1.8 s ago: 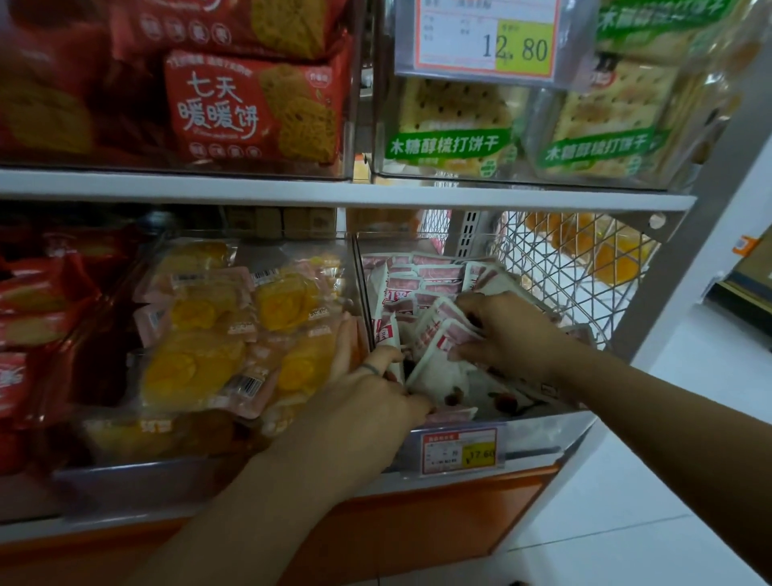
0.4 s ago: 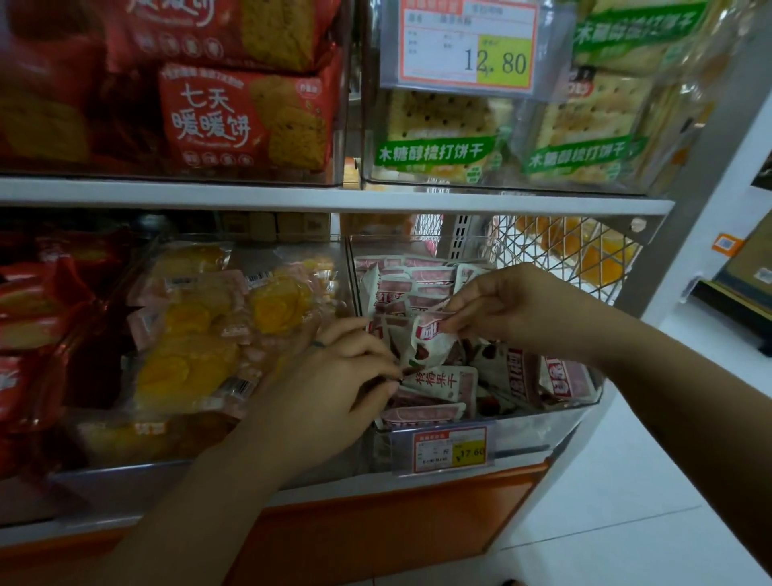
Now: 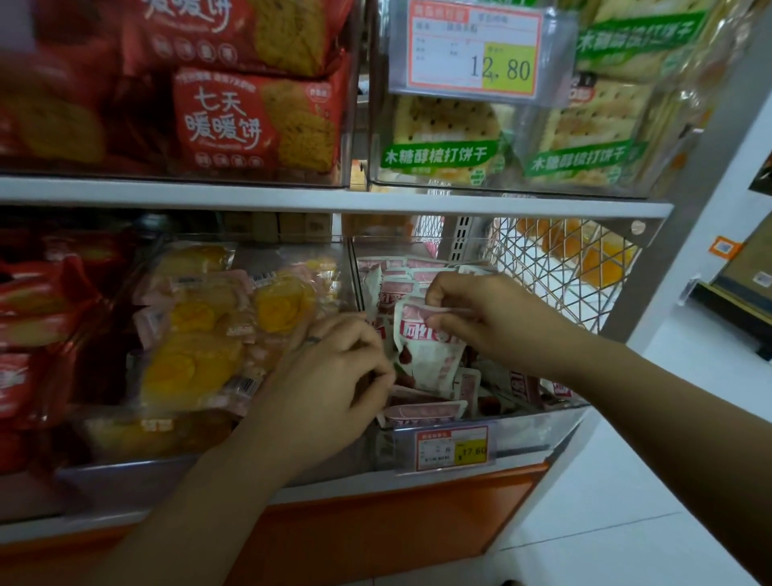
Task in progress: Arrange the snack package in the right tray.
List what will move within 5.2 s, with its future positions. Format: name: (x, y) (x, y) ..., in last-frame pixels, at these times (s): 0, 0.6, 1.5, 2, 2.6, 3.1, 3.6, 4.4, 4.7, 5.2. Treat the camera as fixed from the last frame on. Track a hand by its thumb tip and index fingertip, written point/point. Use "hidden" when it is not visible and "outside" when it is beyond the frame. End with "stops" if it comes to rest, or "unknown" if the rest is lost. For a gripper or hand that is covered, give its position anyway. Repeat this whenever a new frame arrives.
white and pink snack packet: (428, 347) (413, 390) (423, 396) (423, 396) (423, 396) hidden hidden hidden hidden hidden
white and pink snack packet: hidden (432, 329) (420, 345) (425, 334) (422, 385) stops
white and pink snack packet: hidden hidden hidden hidden (419, 337) (448, 353) (416, 340) (416, 353) stops
white and pink snack packet: hidden hidden hidden (386, 314) (386, 314) (386, 314) (385, 306) (385, 295) (458, 271) (400, 311)
left hand: (391, 374)/(387, 382) (402, 374)/(400, 389) (401, 382)/(402, 394) (401, 382)/(396, 382) (398, 356)/(403, 358) (399, 369)/(404, 377) (397, 365)/(397, 369) (396, 372)/(394, 355) (397, 371)/(396, 345) (409, 372)/(405, 340)
right hand: (421, 319)/(433, 317) (417, 384)/(419, 393) (440, 311)/(437, 301) (412, 300)/(425, 305) (424, 337)/(416, 341) (432, 327)/(432, 330) (432, 340)/(422, 330) (393, 286)/(383, 288) (497, 244)/(499, 252) (413, 327)/(398, 321)

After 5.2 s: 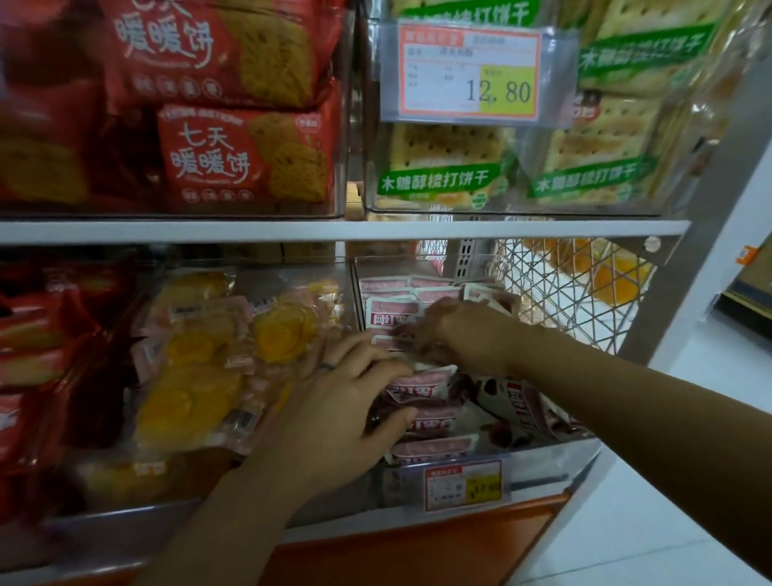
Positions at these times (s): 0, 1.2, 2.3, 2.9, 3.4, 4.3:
white and pink snack packet: (420, 385) (429, 388) (429, 391) (432, 387) (428, 384) (438, 395)
white and pink snack packet: (404, 338) (411, 331) (403, 335) (406, 340) (380, 343) (396, 344)
left hand: (415, 405)/(411, 369) (409, 402)/(412, 374) (402, 374)/(417, 376) (406, 370)/(417, 370) (448, 427)/(431, 351) (437, 436)/(412, 366)
right hand: (419, 351)/(404, 345) (417, 302)/(407, 284) (442, 337)/(437, 344) (432, 339)/(417, 338) (392, 352)/(394, 352) (449, 355)/(451, 359)

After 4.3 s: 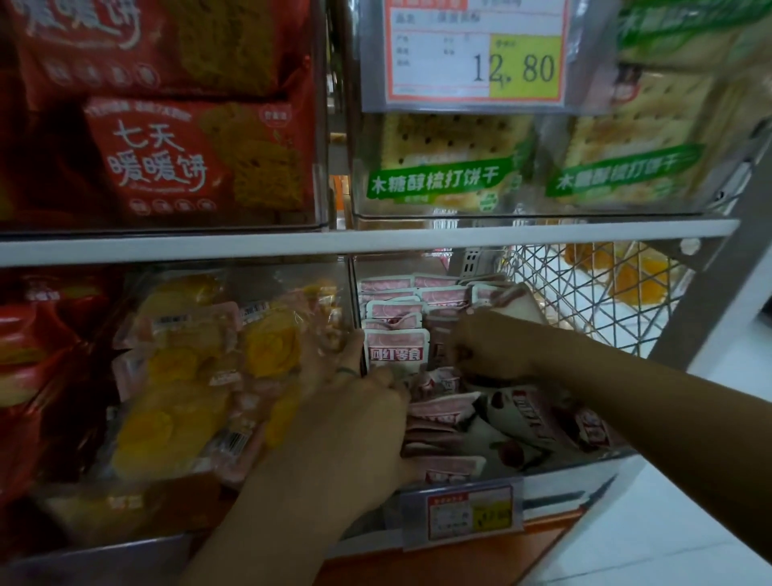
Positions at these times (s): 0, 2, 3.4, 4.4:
white and pink snack packet: hidden (441, 362) (397, 360) (415, 377)
left hand: (440, 458)/(414, 377) (439, 477)/(432, 448) (445, 478)/(411, 436) (430, 432)/(394, 330)
right hand: (455, 361)/(457, 365) (433, 378)/(416, 384) (415, 358)/(387, 310) (424, 345)/(425, 343)

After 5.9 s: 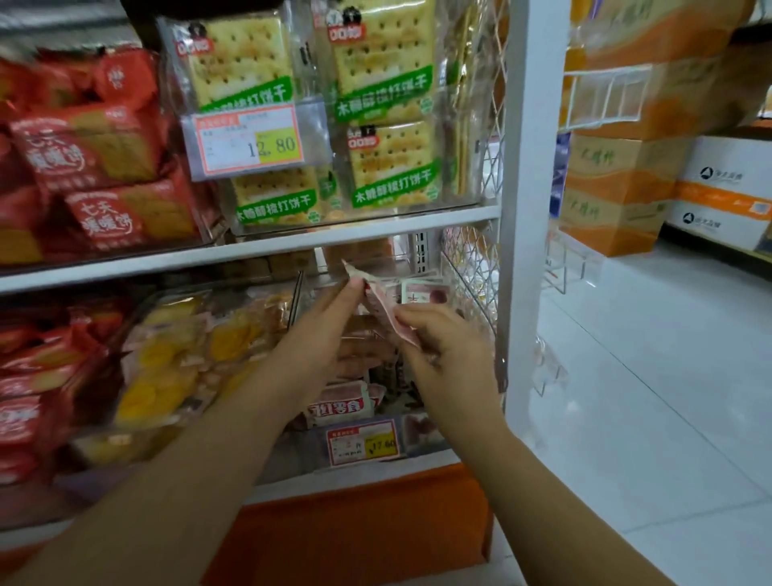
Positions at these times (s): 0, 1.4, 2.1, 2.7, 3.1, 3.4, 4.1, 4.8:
white and pink snack packet: (384, 306) (334, 305) stops
white and pink snack packet: hidden (445, 362) (445, 315) (473, 311) (494, 309) (484, 307) (460, 371) (376, 416)
white and pink snack packet: hidden hidden hidden (422, 343) (425, 323) (392, 292) (355, 349) (351, 412)
left hand: (364, 276)/(387, 298) (401, 358)/(407, 352) (332, 278)/(354, 253) (422, 348)/(439, 330) (428, 313)/(430, 308) (385, 274)/(370, 288) (331, 316)/(347, 319) (368, 350)/(379, 343)
right hand: (399, 332)/(392, 307) (455, 369)/(441, 347) (465, 324)/(458, 293) (490, 334)/(487, 282) (512, 330)/(521, 273) (498, 324)/(516, 274) (472, 343)/(468, 304) (379, 391)/(367, 366)

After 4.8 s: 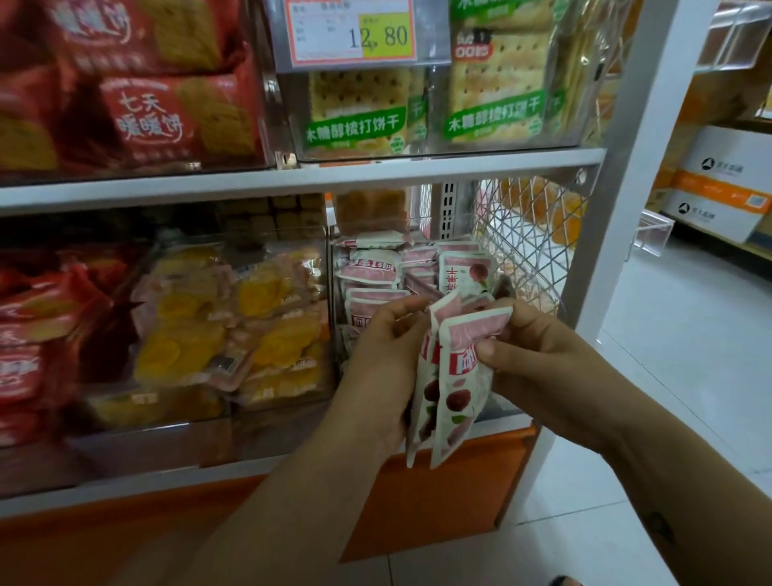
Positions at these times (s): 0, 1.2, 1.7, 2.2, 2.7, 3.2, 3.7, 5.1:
white and pink snack packet: (464, 378) (525, 287) (598, 316) (594, 319) (586, 316) (561, 299) (488, 301) (456, 343)
white and pink snack packet: (426, 375) (515, 258) (591, 287) (589, 290) (581, 286) (559, 261) (475, 264) hidden
white and pink snack packet: hidden hidden (457, 365) (455, 357) (454, 350) (437, 273) (371, 257) (361, 259)
left hand: (444, 307)/(446, 302) (512, 313)/(535, 248) (472, 347)/(479, 346) (456, 360)/(472, 369) (457, 346)/(462, 335) (419, 275)/(434, 254) (366, 256)/(360, 199) (356, 261)/(346, 210)
right hand: (476, 349)/(446, 324) (514, 317)/(547, 254) (588, 333)/(608, 283) (582, 333)/(600, 283) (572, 330)/(597, 281) (549, 308)/(582, 263) (484, 309)/(504, 266) (451, 353)/(430, 308)

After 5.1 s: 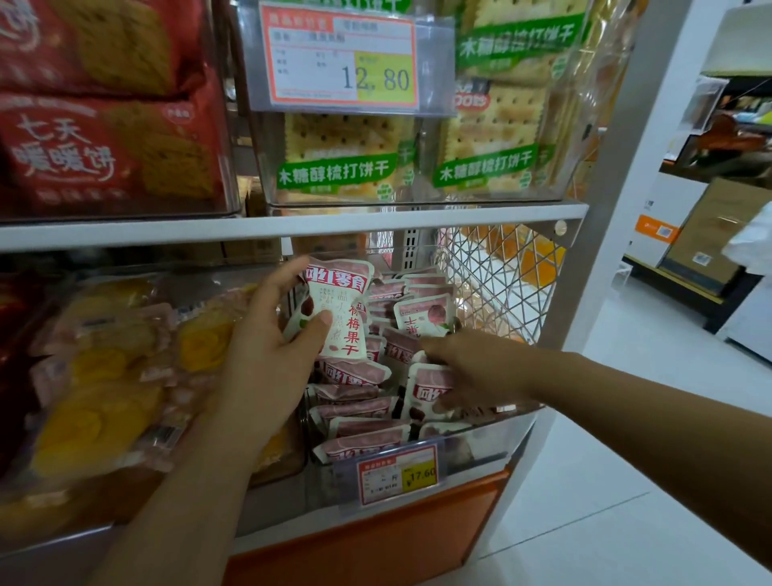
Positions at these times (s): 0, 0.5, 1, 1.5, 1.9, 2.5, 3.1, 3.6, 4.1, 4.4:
white and pink snack packet: (434, 393) (425, 406) (430, 413) stops
white and pink snack packet: (334, 309) (333, 305) (437, 315) (406, 368) (415, 379) (417, 383) (418, 378) (420, 373) stops
white and pink snack packet: (425, 315) (425, 315) (425, 315) (425, 315) (425, 315) (422, 328) (393, 354) (404, 354) (427, 339) (427, 339)
left hand: (328, 310)/(317, 255) (334, 313)/(298, 250) (430, 315)/(435, 288) (406, 346)/(422, 335) (402, 355)/(412, 350) (384, 365)/(370, 378) (385, 363)/(366, 388) (395, 362)/(403, 360) (402, 356)/(391, 364) (399, 352)/(382, 381)
right hand: (429, 404)/(404, 353) (422, 433)/(381, 378) (451, 346)/(442, 322) (409, 371)/(407, 379) (400, 362)/(390, 380) (391, 311)/(408, 315) (405, 358)/(408, 357) (412, 355)/(387, 344) (447, 390)/(417, 352) (424, 305)/(425, 314)

